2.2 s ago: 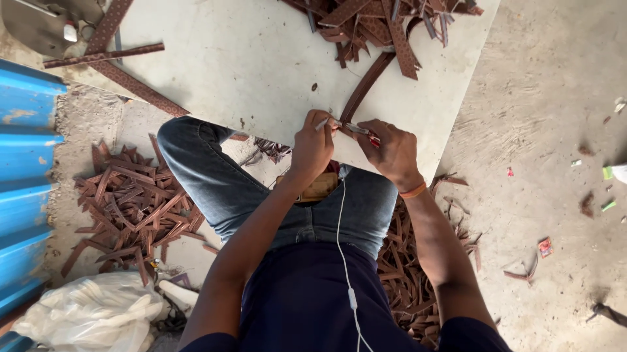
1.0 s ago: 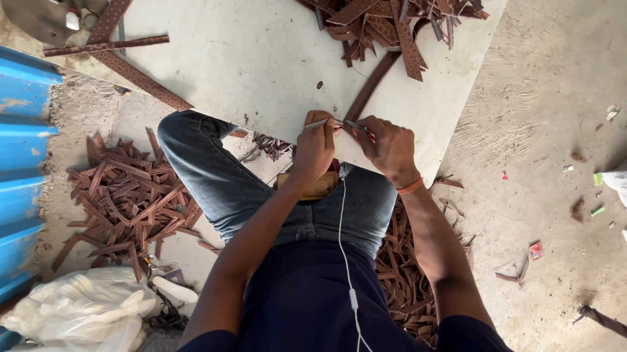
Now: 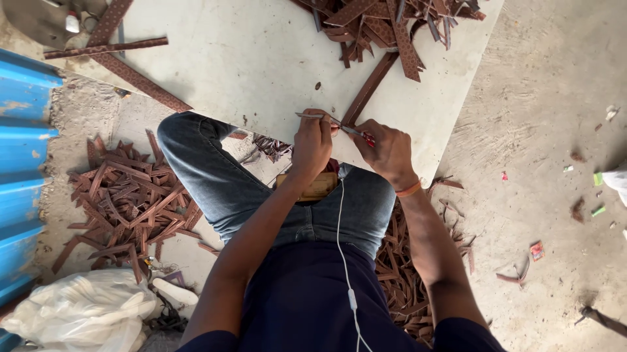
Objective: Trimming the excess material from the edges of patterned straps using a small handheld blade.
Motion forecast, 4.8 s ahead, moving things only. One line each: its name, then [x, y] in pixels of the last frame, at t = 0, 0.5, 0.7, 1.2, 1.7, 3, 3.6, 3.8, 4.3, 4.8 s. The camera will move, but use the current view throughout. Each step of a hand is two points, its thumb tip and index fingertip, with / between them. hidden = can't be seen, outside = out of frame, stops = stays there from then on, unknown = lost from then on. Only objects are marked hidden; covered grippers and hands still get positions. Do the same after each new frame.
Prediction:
red-handled thread snips: [359, 134] [362, 135] [356, 138] [246, 204] [398, 146] [382, 144] [408, 152] [414, 173] [381, 159] [384, 144]
brown V-shaped patterned strap: [362, 99] [360, 100] [360, 101] [202, 204] hidden hidden hidden hidden hidden hidden
brown V-shaped patterned strap: hidden hidden hidden hidden hidden outside [386, 100] [364, 156] [358, 123] [367, 129]
left hand: [331, 120]/[330, 122] [331, 124]/[325, 118] [330, 125]/[325, 120] [277, 163]/[279, 160] [384, 51]/[384, 47] outside [368, 118]/[369, 113] [349, 144]/[351, 144] [354, 137]/[344, 122] [351, 149]/[359, 131]
right hand: [351, 134]/[360, 132] [355, 132]/[363, 129] [348, 142]/[363, 130] [254, 210]/[243, 182] [386, 136]/[384, 132] [377, 136]/[379, 138] [405, 142]/[395, 138] [403, 162]/[405, 155] [376, 161]/[384, 143] [367, 154]/[356, 150]

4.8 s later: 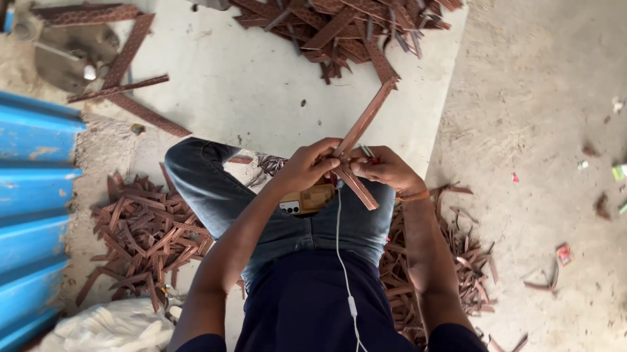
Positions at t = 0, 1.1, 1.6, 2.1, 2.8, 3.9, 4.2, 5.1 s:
red-handled thread snips: [368, 154] [349, 154] [351, 154] [360, 157] [351, 151] [343, 145] stops
brown V-shaped patterned strap: [351, 142] [344, 114] [348, 114] [343, 118] [345, 120] [344, 118] stops
left hand: [338, 161]/[344, 144] [329, 144]/[339, 130] [336, 154]/[341, 132] [336, 143]/[336, 139] [331, 138]/[334, 135] [328, 135]/[331, 137] [332, 140]/[333, 140] [328, 142]/[327, 139]
right hand: [353, 165]/[344, 162] [339, 151]/[344, 148] [337, 152]/[344, 148] [349, 154]/[358, 148] [348, 151]/[353, 140] [344, 148]/[346, 141] [338, 147]/[343, 146] [340, 152]/[344, 142]

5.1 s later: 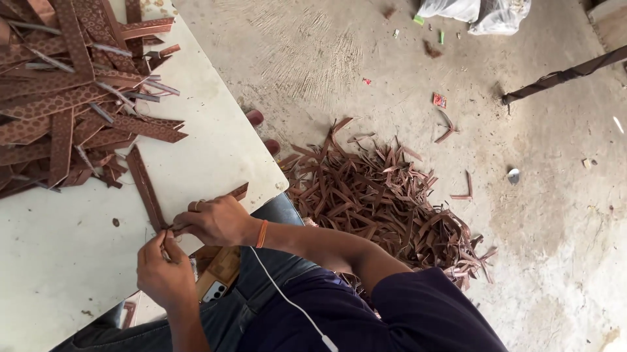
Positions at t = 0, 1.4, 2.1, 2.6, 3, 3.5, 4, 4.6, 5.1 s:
red-handled thread snips: [176, 231] [180, 223] [178, 226] [179, 227] [176, 227] [179, 223] [173, 226] [175, 230] [187, 219]
brown V-shaped patterned strap: [152, 203] [159, 202] [160, 203] [164, 200] [165, 197] [159, 203] [158, 204] [151, 209] [154, 207]
left hand: [168, 234]/[164, 233] [179, 235]/[172, 232] [165, 229]/[163, 232] [164, 229]/[166, 232] [155, 232]/[163, 231] [156, 237]/[162, 235] [158, 239]/[162, 238] [163, 243]/[159, 246] [153, 282]/[156, 277]
right hand: [184, 234]/[178, 222] [179, 223]/[180, 216] [179, 228]/[181, 219] [181, 228]/[185, 218] [186, 230]/[189, 220] [182, 226]/[188, 216] [177, 224]/[183, 219] [171, 236]/[180, 224] [184, 228]/[181, 212]

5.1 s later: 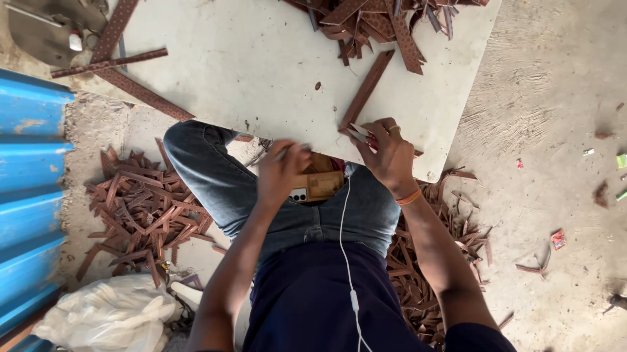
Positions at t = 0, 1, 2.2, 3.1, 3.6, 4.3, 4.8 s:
red-handled thread snips: [363, 136] [408, 134] [365, 139] [355, 132] [365, 136] [347, 127] [348, 128]
brown V-shaped patterned strap: hidden hidden [329, 80] [348, 100] stops
left hand: [297, 148]/[299, 147] [408, 12]/outside [315, 103]/[311, 85] [332, 125]/[329, 116] [337, 118]/[330, 123] [333, 120]/[329, 124] [333, 121]/[331, 127]
right hand: [354, 139]/[366, 128] [400, 124]/[396, 123] [362, 141]/[365, 126] [336, 126]/[333, 122] [351, 136]/[361, 118] [347, 129]/[351, 121] [351, 131]/[355, 125]

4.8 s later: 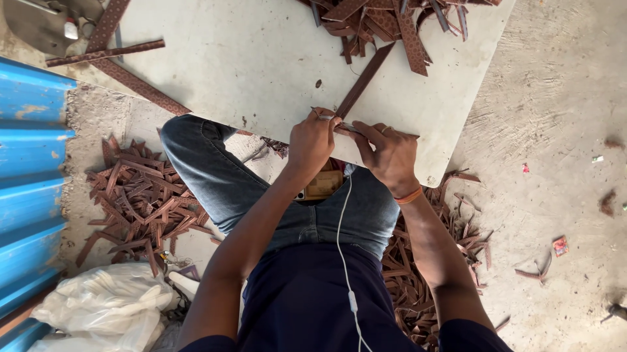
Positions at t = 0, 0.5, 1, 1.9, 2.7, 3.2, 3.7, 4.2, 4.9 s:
red-handled thread snips: [351, 128] [349, 128] [350, 127] [362, 134] [365, 136] [362, 133] stops
left hand: [334, 120]/[332, 126] [336, 120]/[330, 125] [331, 117]/[329, 122] [340, 135]/[337, 124] [340, 133]/[336, 125] [342, 140]/[340, 128] [336, 125]/[334, 123] [337, 132]/[335, 124] [333, 123]/[331, 122]

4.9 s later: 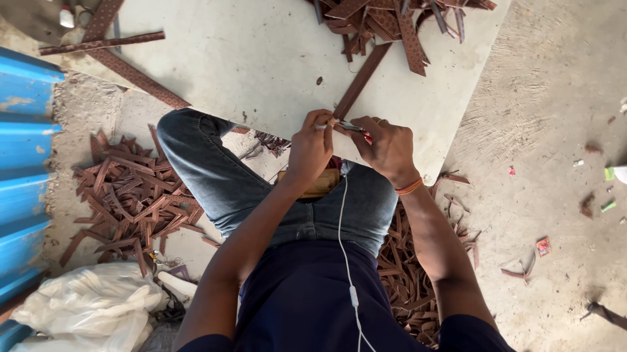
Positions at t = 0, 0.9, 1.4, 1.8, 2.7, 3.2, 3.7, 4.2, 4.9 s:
left hand: [332, 122]/[330, 121] [331, 131]/[329, 125] [329, 131]/[328, 127] [324, 124]/[325, 126] [327, 124]/[329, 125] [322, 120]/[323, 121] stops

